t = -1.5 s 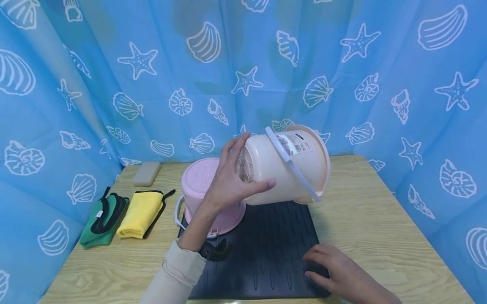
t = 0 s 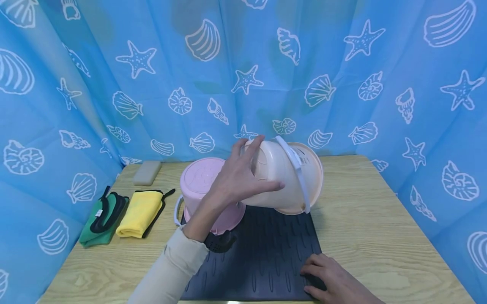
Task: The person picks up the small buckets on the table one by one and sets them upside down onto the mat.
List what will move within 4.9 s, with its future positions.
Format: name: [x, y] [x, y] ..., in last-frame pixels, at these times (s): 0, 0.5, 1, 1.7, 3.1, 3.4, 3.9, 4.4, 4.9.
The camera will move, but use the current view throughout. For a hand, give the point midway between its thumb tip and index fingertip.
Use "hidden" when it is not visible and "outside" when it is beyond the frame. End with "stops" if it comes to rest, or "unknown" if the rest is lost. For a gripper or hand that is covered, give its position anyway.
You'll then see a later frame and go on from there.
cream plastic bucket with white handle: [282, 177] [280, 179] [279, 184] [283, 189] [280, 190] [281, 191] [283, 192] stops
left hand: [275, 158] [281, 159] [287, 167] [293, 171] [296, 171] [299, 171] [302, 173] [304, 173] [307, 174]

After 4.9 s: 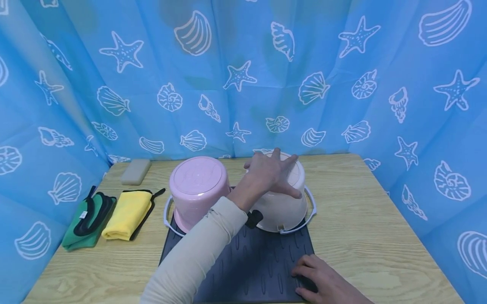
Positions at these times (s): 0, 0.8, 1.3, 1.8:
left hand: [301, 173] [303, 174] [303, 173] [265, 175]
right hand: [293, 278] [293, 278] [294, 276] [305, 256]

